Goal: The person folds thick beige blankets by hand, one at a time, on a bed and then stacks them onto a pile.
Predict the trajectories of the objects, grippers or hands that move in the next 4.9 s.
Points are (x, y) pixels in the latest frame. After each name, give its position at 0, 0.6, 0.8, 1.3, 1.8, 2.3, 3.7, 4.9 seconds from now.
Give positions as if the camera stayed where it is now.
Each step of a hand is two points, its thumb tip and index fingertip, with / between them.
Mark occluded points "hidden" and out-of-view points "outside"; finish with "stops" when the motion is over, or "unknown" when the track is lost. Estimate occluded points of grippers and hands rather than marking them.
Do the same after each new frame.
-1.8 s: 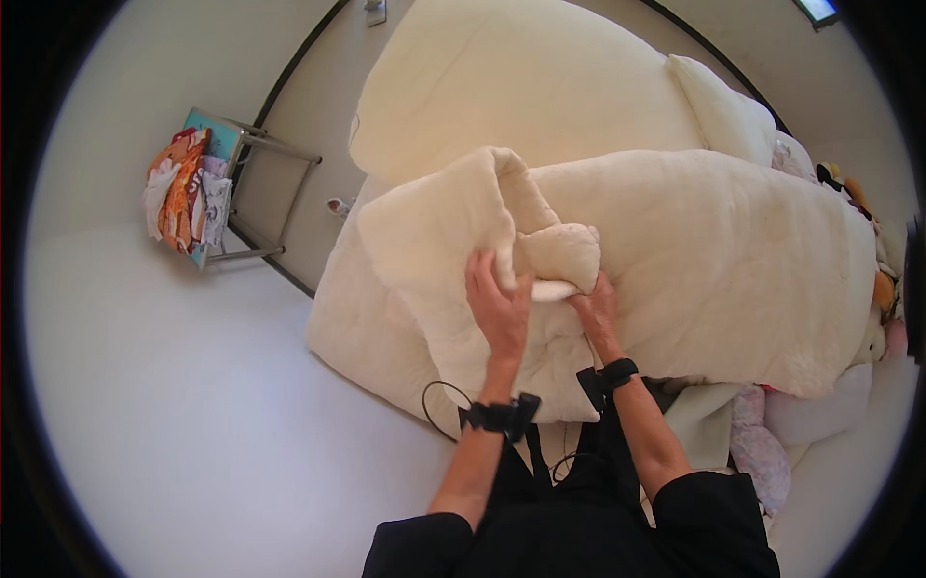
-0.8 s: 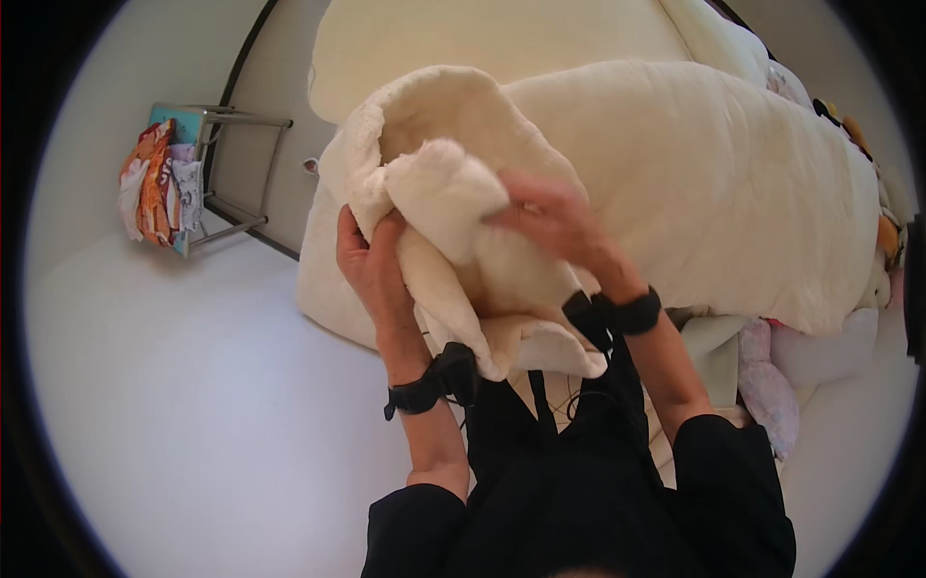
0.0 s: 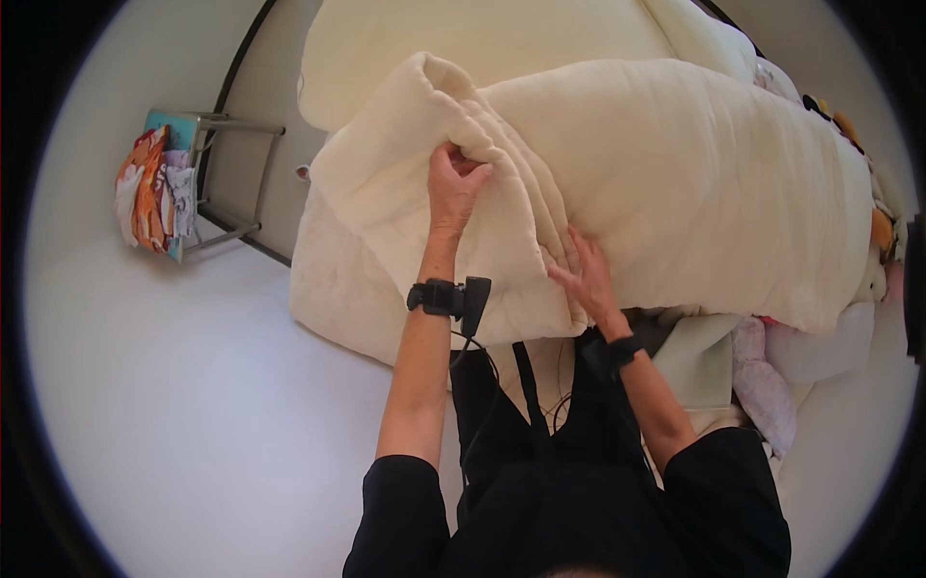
thick beige blanket: (608, 195) (631, 195) (630, 193) (492, 231) (484, 221) (548, 198) (572, 186) (719, 199)
left hand: (486, 161)/(468, 146) (459, 121)/(427, 141) (459, 166)/(424, 158) (161, 327)/(169, 310) (112, 408)/(119, 382) (125, 363)/(147, 336) (254, 253)/(255, 209) (532, 133)/(511, 96)
right hand: (545, 266)/(571, 227) (501, 394)/(507, 385) (480, 416)/(484, 403) (345, 510)/(335, 494) (600, 291)/(597, 295) (650, 287)/(648, 294) (446, 368)/(428, 363) (656, 308)/(649, 303)

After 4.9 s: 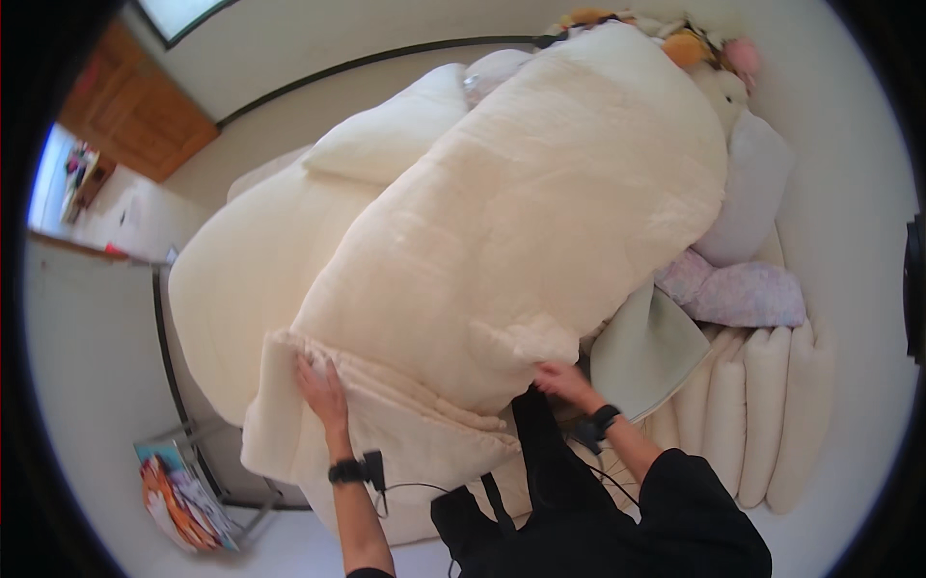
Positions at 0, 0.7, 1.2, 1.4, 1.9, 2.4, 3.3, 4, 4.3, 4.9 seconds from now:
thick beige blanket: (499, 253) (523, 234) (494, 244) (434, 283) (440, 297) (465, 274) (428, 319) (417, 341) (394, 362) (379, 378)
left hand: (330, 363)/(300, 352) (336, 379)/(297, 360) (355, 367)/(308, 355) (351, 375)/(305, 363) (353, 306)/(324, 295) (356, 114)/(358, 95) (304, 246)/(278, 223) (296, 413)/(240, 390) (300, 413)/(280, 406) (276, 405)/(262, 395)
right hand: (537, 376)/(534, 374) (682, 225)/(674, 227) (695, 198)/(691, 178) (569, 338)/(549, 329) (581, 366)/(567, 363) (652, 382)/(648, 378) (546, 398)/(541, 397) (558, 382)/(548, 379) (565, 379)/(553, 378) (573, 386)/(560, 381)

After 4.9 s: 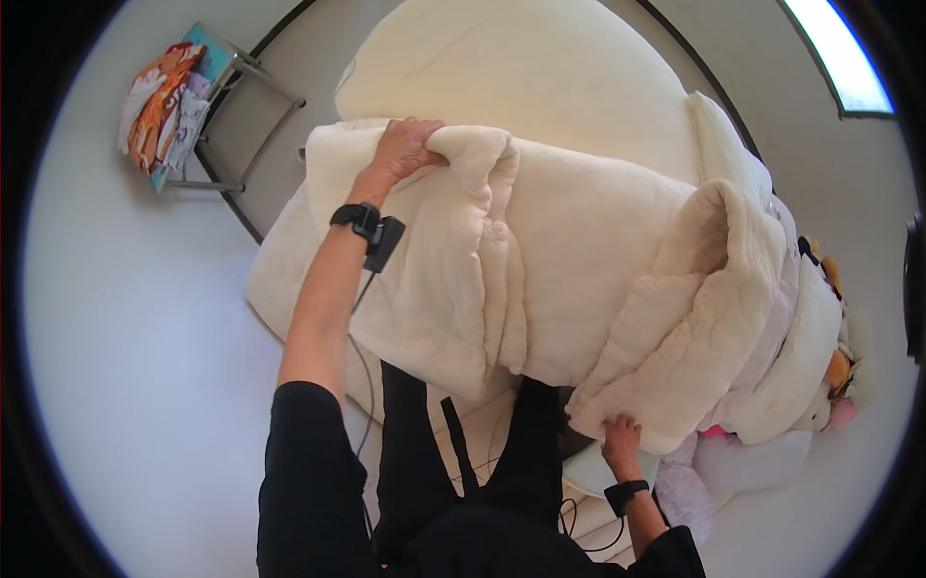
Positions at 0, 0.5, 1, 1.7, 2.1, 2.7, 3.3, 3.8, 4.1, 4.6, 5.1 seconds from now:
thick beige blanket: (557, 275) (540, 250) (559, 259) (603, 275) (648, 296) (635, 294) (636, 301) (513, 274) (504, 279) (507, 294) (422, 280)
left hand: (449, 164)/(448, 138) (450, 164)/(442, 139) (411, 174)/(402, 146) (504, 227)/(477, 181) (525, 254)/(495, 214) (703, 321)/(697, 278) (616, 320)/(621, 297) (418, 269)/(423, 248) (396, 295)/(400, 235) (409, 245)/(403, 219) (448, 192)/(439, 166)
right hand: (609, 436)/(608, 424) (514, 299)/(532, 271) (509, 339)/(509, 327) (580, 349)/(584, 328) (742, 374)/(731, 372) (701, 380)/(694, 367) (629, 442)/(631, 413) (472, 402)/(485, 409) (487, 415)/(498, 412) (670, 288)/(696, 195) (399, 497)/(376, 405)

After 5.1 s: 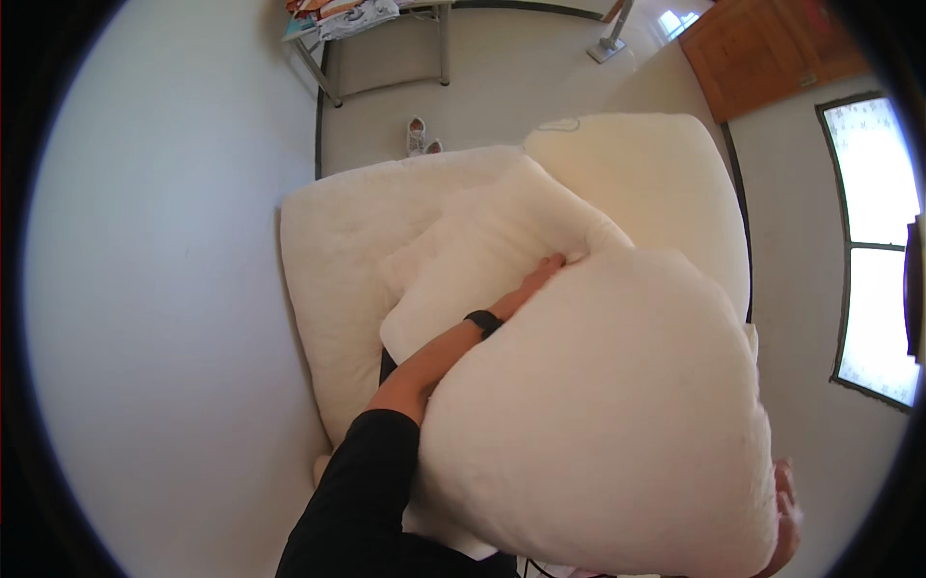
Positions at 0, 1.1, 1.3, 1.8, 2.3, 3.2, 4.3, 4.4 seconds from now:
thick beige blanket: (579, 376) (493, 279) (495, 276) (431, 302) (419, 331) (459, 303) (510, 322) (493, 309)
left hand: (575, 293)/(576, 265) (508, 298)/(547, 310) (472, 250)/(491, 256) (333, 357)/(354, 354) (340, 403)/(361, 405) (367, 350)/(347, 335) (398, 237)/(402, 236) (390, 232)/(394, 233)
right hand: (707, 533)/(752, 485) (711, 375)/(772, 322) (614, 218)/(654, 193) (553, 149)/(571, 147) (553, 143)/(565, 159) (548, 143)/(567, 145) (623, 402)/(618, 393) (616, 399)/(611, 389)

